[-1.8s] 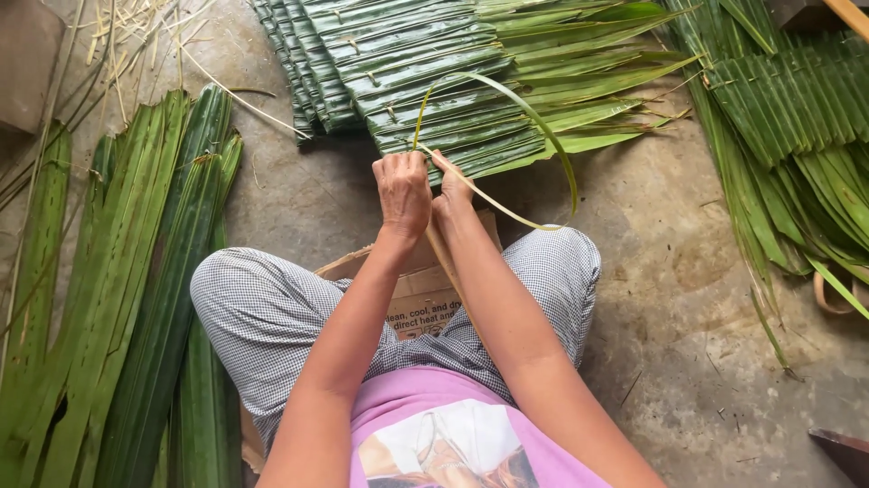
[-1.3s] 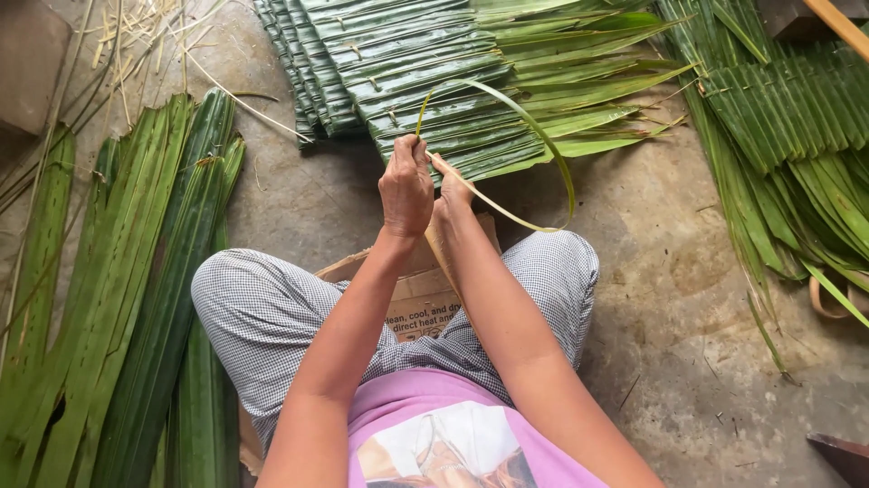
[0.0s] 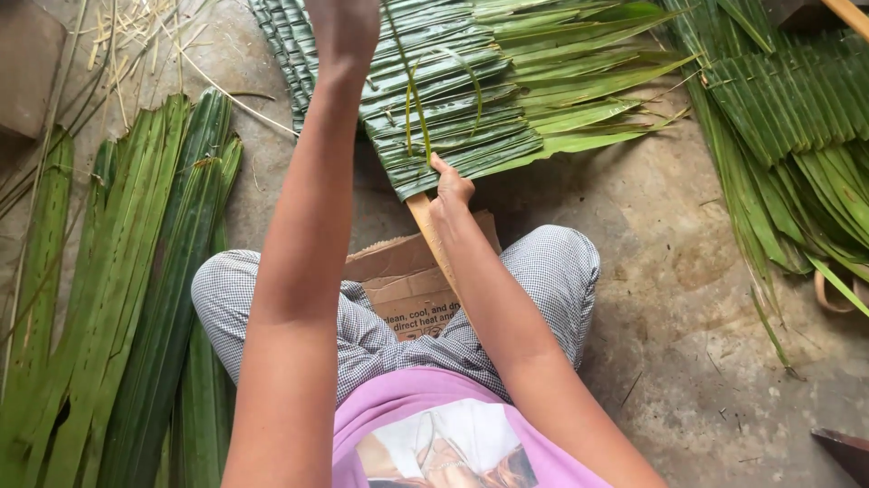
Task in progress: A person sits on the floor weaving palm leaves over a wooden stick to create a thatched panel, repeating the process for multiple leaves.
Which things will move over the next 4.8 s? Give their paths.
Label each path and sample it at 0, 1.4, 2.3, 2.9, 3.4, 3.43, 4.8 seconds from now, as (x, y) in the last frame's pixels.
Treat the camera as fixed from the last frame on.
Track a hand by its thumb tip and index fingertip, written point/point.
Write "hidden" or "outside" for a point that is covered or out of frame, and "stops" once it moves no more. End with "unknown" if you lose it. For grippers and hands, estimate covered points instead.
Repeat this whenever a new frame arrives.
thin yellow-green binding strip: hidden (449, 56) (431, 71) (432, 66) (489, 93) (484, 96) (496, 183)
right hand: (428, 158)/(434, 160) (427, 150)/(436, 161) (427, 150)/(441, 165) (460, 143)/(470, 160) (485, 194)/(492, 207) (471, 180)/(479, 195) (425, 141)/(440, 157)

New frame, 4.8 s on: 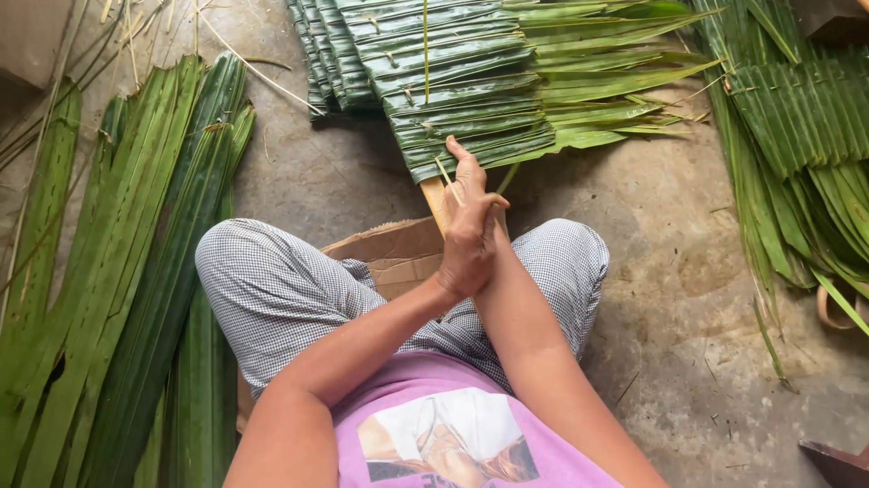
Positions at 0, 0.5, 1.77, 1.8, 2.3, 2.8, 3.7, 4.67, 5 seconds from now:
palm thatch panel on wooden stick: (459, 79) (459, 77) (462, 73) (463, 72) (470, 51) (450, 42) (456, 51) stops
thin yellow-green binding strip: (513, 174) (553, 144) (492, 32) stops
pair of long dark green palm leaves: hidden hidden hidden hidden hidden (165, 236) (165, 236) (147, 237) (170, 235)
left hand: (492, 205)/(505, 201) (505, 224)/(516, 225) (386, 206)/(390, 203) (387, 207)/(391, 204) (391, 209)/(396, 207) (396, 211)/(400, 209) (205, 267)/(158, 253) (113, 242)/(116, 233) (214, 269)/(157, 249)
right hand: (443, 125)/(456, 143) (445, 132)/(457, 146) (465, 239)/(462, 248) (465, 239)/(463, 249) (459, 194)/(462, 205) (432, 161)/(438, 175) (491, 168)/(484, 173) stops

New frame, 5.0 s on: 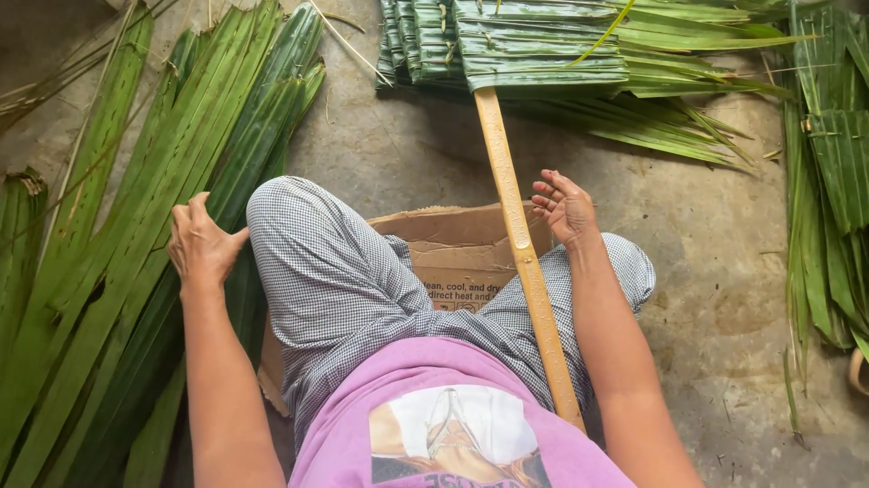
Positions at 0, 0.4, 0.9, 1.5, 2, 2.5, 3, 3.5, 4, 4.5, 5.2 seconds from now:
pair of long dark green palm leaves: (217, 183) (199, 185) (184, 201) (183, 191) (169, 164) (347, 129) (394, 125) (404, 126) (409, 132) (422, 139) (411, 130)
left hand: (253, 224)/(202, 195) (213, 206)/(177, 191) (174, 191)/(157, 180) (182, 196)/(175, 175) (165, 172)/(179, 141) (398, 122)/(440, 106) (483, 157)/(522, 109) (460, 104)/(466, 96) (474, 100)/(487, 97) (489, 116)/(497, 112) (142, 91)/(69, 35)
right hand: (551, 172)/(542, 172) (552, 171)/(543, 172) (550, 172)/(542, 172) (549, 172)/(541, 171) (550, 170)/(543, 170) (538, 169)/(534, 151) (559, 135)/(548, 132) (544, 148)/(544, 142) (539, 150)/(538, 146) (569, 148)/(563, 112) (573, 136)/(562, 144)

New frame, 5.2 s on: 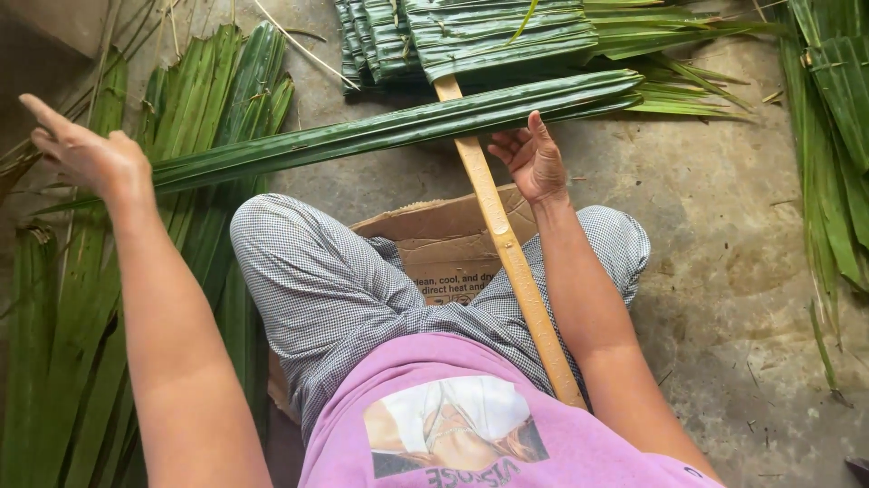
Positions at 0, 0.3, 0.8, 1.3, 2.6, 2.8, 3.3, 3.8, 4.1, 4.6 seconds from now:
pair of long dark green palm leaves: (373, 134) (369, 134) (375, 138) (368, 141) (368, 146) (367, 147) (358, 140) (357, 142) (351, 145) (360, 149)
left hand: (111, 136)/(31, 96) (354, 140)/(341, 95) (404, 170)/(394, 118) (396, 107)/(400, 89) (408, 121)/(415, 102) (409, 121)/(415, 100) (442, 146)/(440, 97) (441, 141)/(438, 94) (439, 143)/(434, 94) (413, 124)/(404, 131)
right hand: (534, 116)/(527, 126) (512, 126)/(513, 130) (514, 126)/(522, 115) (518, 120)/(508, 114) (518, 116)/(510, 124) (513, 116)/(510, 117) (517, 89)/(519, 90) (498, 82)/(496, 90) (471, 85)/(472, 94) (469, 91)/(476, 106)

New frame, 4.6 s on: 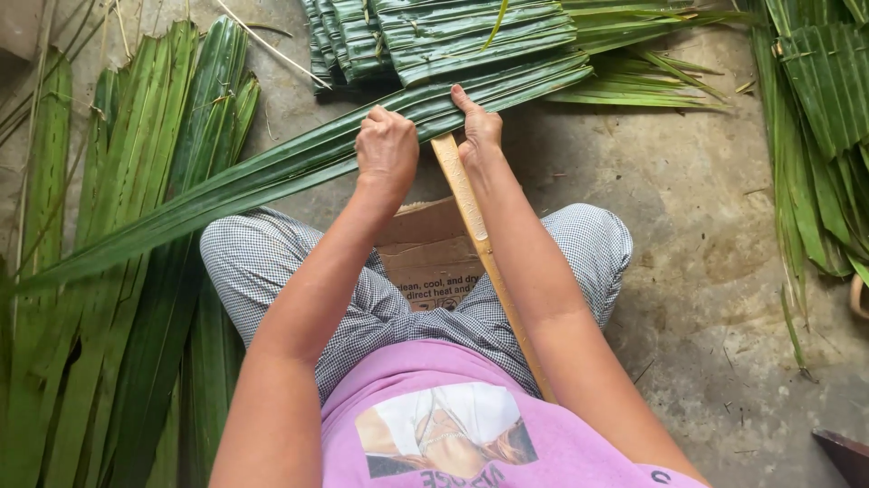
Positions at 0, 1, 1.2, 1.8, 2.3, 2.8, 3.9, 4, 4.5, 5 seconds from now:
pair of long dark green palm leaves: (339, 149) (484, 97) (497, 92) (509, 95) (506, 92) stops
left hand: (393, 122)/(385, 129) (450, 86)/(421, 100) (448, 88)/(416, 102) (450, 88)/(418, 99) (450, 87)/(419, 100) (444, 77)/(426, 92) (425, 128)/(449, 134) (423, 126)/(450, 134) (418, 122)/(455, 141) (418, 122)/(455, 141)
right hand: (451, 85)/(458, 100) (484, 109)/(458, 146) (547, 93)/(512, 95) (537, 61)/(518, 85) (526, 62)/(507, 80) (517, 70)/(518, 89) (519, 74)/(526, 100) (519, 72)/(526, 98) (517, 69)/(523, 92) (516, 67)/(522, 90)

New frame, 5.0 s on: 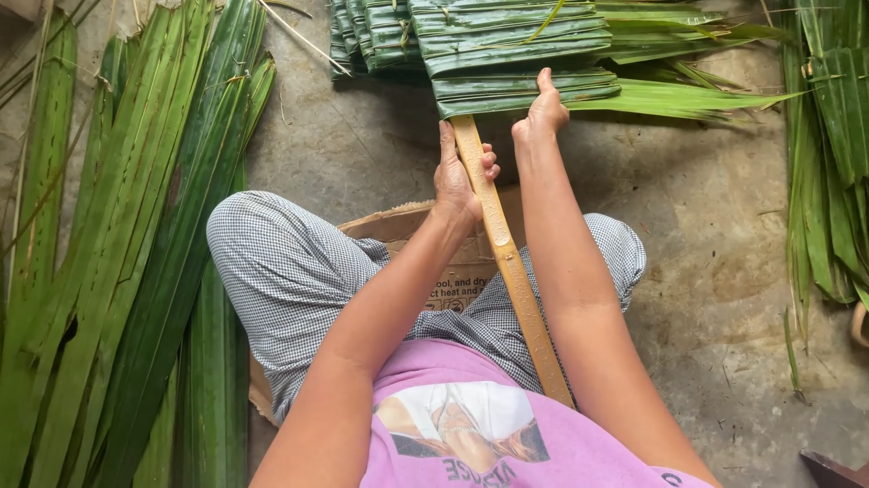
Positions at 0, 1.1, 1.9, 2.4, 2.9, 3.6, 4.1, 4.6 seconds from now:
thin yellow-green binding strip: (550, 18) (550, 18) (550, 18) (550, 18) outside (629, 63) (627, 167) (585, 150)
pair of long dark green palm leaves: (524, 91) (523, 75) (533, 78) (538, 81) (538, 75) (534, 77) (540, 77) (541, 72)
left hand: (442, 120)/(477, 142) (448, 58)/(420, 84) (439, 42)/(428, 63) unknown
right hand: (544, 68)/(546, 92) (539, 49)/(539, 72) (487, 59)/(491, 74) (488, 61)/(491, 73) (490, 58)/(493, 68) (483, 64)/(492, 59) (488, 60)/(484, 67) (490, 57)/(494, 59)

